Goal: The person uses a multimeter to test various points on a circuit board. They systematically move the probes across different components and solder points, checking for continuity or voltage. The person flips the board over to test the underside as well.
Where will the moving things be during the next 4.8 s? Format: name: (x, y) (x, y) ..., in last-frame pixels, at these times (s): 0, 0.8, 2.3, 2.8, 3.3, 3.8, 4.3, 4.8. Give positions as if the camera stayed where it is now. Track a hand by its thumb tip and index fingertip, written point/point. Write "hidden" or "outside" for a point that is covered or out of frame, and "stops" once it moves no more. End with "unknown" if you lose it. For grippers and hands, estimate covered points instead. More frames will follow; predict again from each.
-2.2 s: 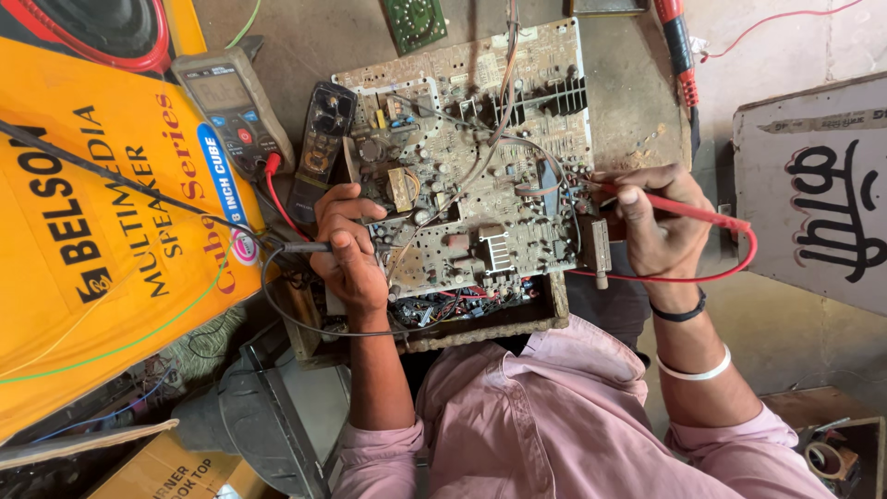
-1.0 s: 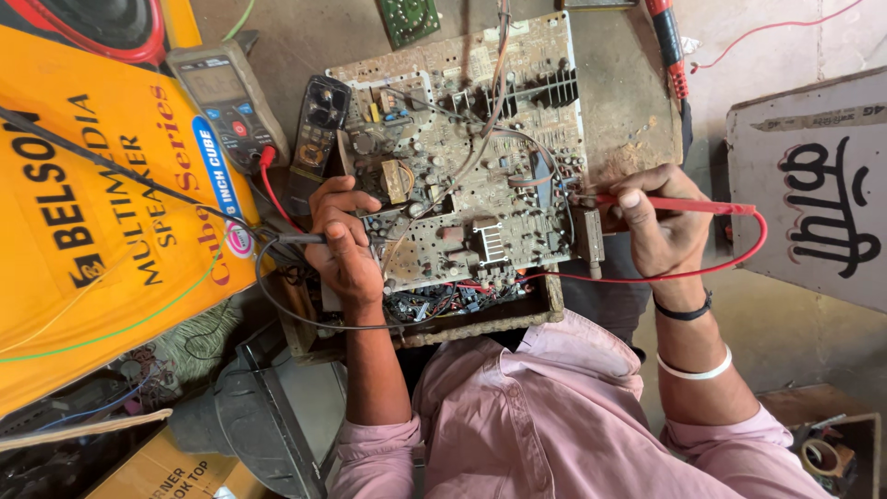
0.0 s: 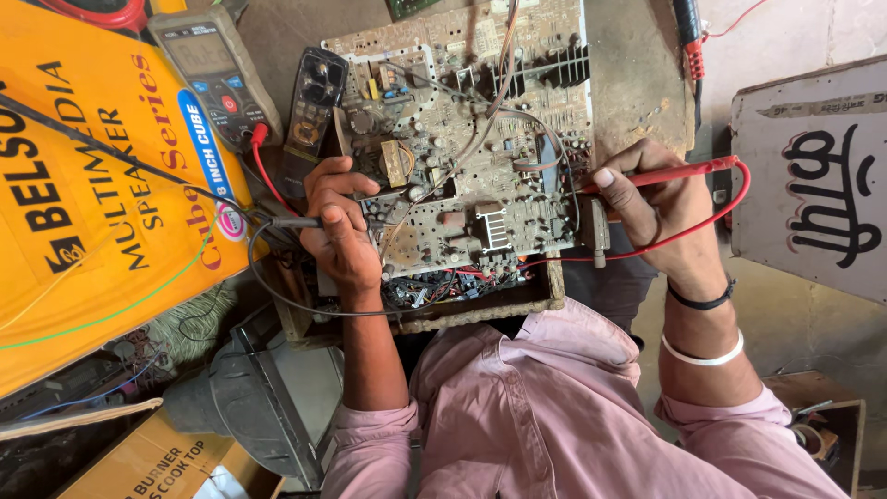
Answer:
red multimeter probe: (663, 175) (669, 175) (652, 288) (622, 316) (619, 314) (607, 311) stops
right hand: (603, 175)/(607, 183) (616, 169)/(619, 184) (579, 284)/(591, 258) (581, 276)/(592, 271) (579, 268)/(591, 269) (571, 281)/(577, 276) (569, 276)/(577, 272) (565, 279)/(571, 271)

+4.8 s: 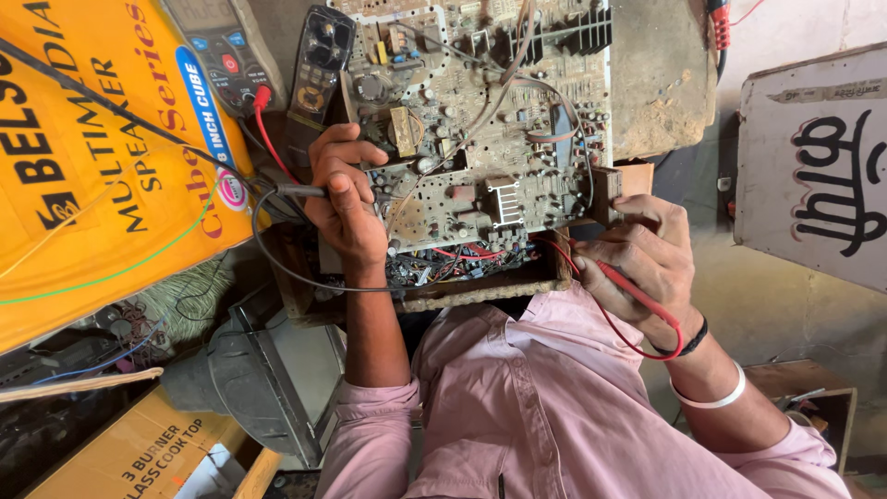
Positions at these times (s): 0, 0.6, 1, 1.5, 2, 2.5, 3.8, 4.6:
red multimeter probe: (622, 281) (624, 277) (624, 279) (648, 279) (639, 275) (587, 276) (602, 273) (600, 272)
right hand: (578, 254)/(585, 245) (577, 249)/(590, 241) (575, 251)/(586, 243) (603, 246)/(609, 246) (592, 255)/(646, 187) (546, 228)/(631, 177) (565, 218)/(629, 179) (552, 227)/(629, 175)

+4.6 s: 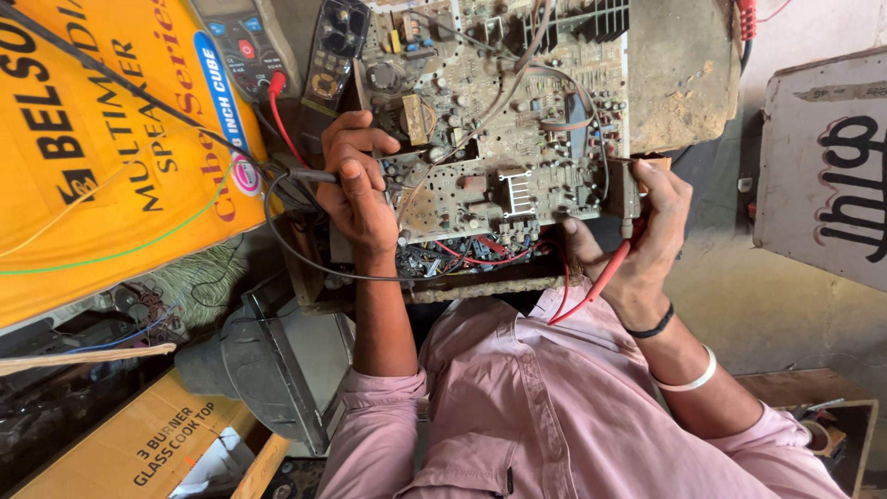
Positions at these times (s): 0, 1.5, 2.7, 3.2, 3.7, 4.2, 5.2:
red multimeter probe: (613, 263) (583, 192) (582, 166) (553, 160) (559, 172) (553, 165) (543, 162)
right hand: (566, 217)/(646, 166) (547, 205)/(607, 111) (561, 176)/(560, 148) (550, 181)/(541, 145) (563, 181)/(552, 160) (553, 174)/(543, 154) (545, 172)/(535, 153)

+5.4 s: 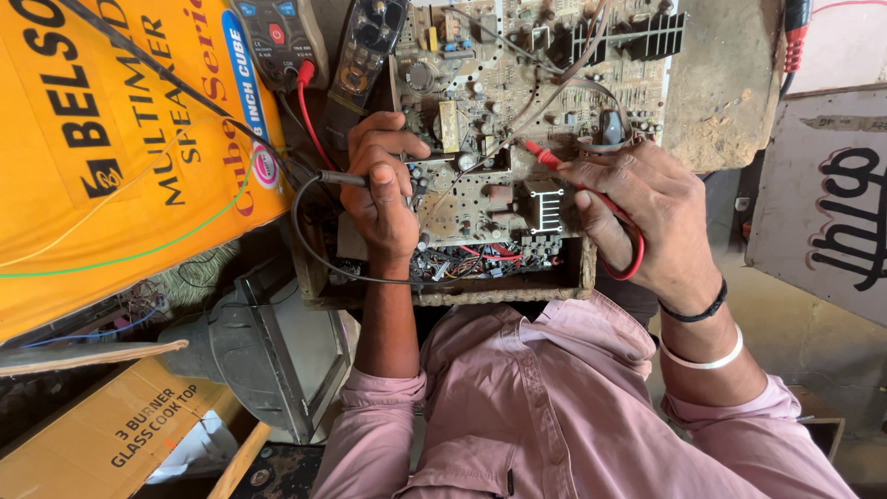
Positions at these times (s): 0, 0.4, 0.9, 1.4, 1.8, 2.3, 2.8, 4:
right hand: (578, 195)/(570, 174) (581, 197)/(570, 176) (583, 196)/(573, 177) (584, 192)/(578, 180) (586, 197)/(573, 174) (581, 198)/(571, 175) (585, 198)/(572, 173) (590, 184)/(584, 158)

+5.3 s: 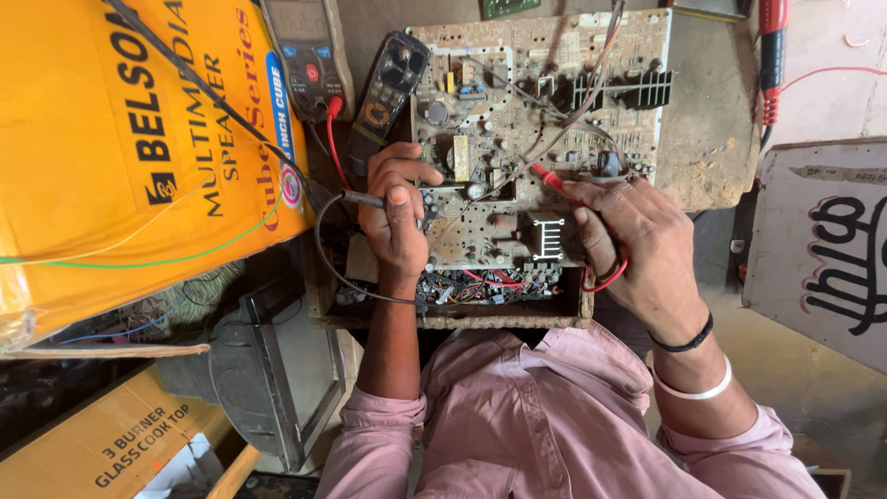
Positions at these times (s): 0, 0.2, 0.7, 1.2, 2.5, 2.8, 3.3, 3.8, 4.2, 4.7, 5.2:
red multimeter probe: (574, 200) (581, 198) (570, 194) (593, 178) (616, 201) (649, 219) (615, 221) (616, 218) (613, 177) (603, 192) (603, 191)
black multimeter probe: (370, 200) (371, 198) (372, 200) (371, 201) (369, 191) (369, 159) (361, 158) (354, 156) (348, 155) (356, 176) (358, 187)
large dusty circuit board: (532, 146) (532, 141) (532, 141) (534, 135) (543, 133) (539, 146) (525, 141) (513, 137) (521, 113) (532, 115) (532, 117)
left hand: (394, 188)/(412, 214) (393, 185)/(411, 212) (394, 185)/(414, 214) (392, 185)/(414, 212) (398, 168)/(408, 191) (404, 161)/(421, 176) unknown
right hand: (579, 212)/(568, 189) (587, 208)/(578, 187) (579, 213)/(566, 186) (591, 200)/(585, 177) (622, 213)/(612, 189) (637, 223)/(636, 196) (610, 229)/(602, 211) (609, 223)/(601, 199) (607, 191)/(598, 166) (605, 196)/(599, 177) (604, 192)/(597, 176)

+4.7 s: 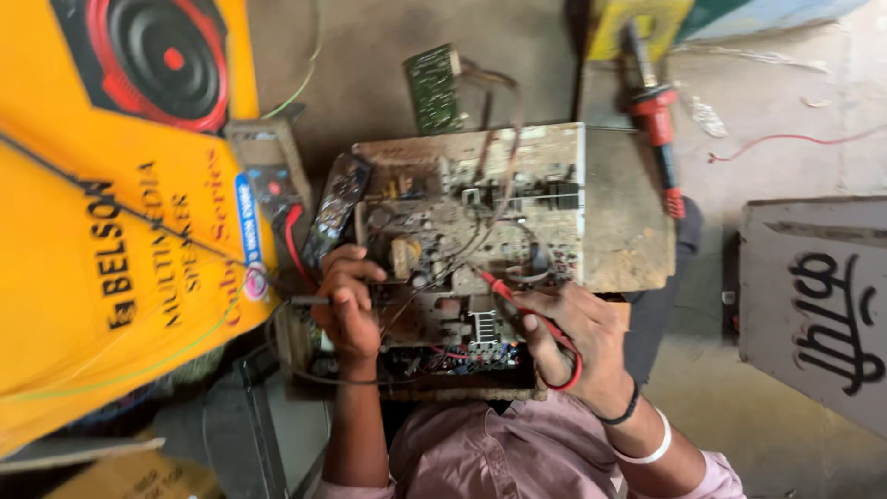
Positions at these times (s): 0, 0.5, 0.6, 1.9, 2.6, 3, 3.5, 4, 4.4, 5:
red multimeter probe: (528, 310) (527, 310) (525, 309) (568, 300) (593, 318) (585, 323) (565, 317) (531, 274) (531, 278) (576, 283)
black multimeter probe: (317, 299) (319, 309) (318, 309) (315, 311) (315, 313) (312, 316) (393, 395) (473, 284) (477, 281) (473, 276)
large dusty circuit board: (471, 236) (470, 239) (468, 240) (460, 258) (460, 245) (461, 251) (457, 275) (465, 247) stops
left hand: (335, 292)/(360, 306) (337, 295)/(364, 311) (337, 295)/(364, 311) (333, 306)/(360, 319) (334, 304)/(362, 315) (333, 305)/(359, 318) (417, 352)/(423, 316) (472, 272)/(457, 246) stops
right hand: (530, 313)/(523, 297) (527, 311)/(522, 296) (528, 313)/(521, 299) (590, 322)/(583, 299) (581, 316)/(601, 304) (573, 324)/(588, 271) (522, 332)/(532, 296) (513, 298)/(522, 276) (504, 296)/(517, 284) (541, 280)/(547, 295)

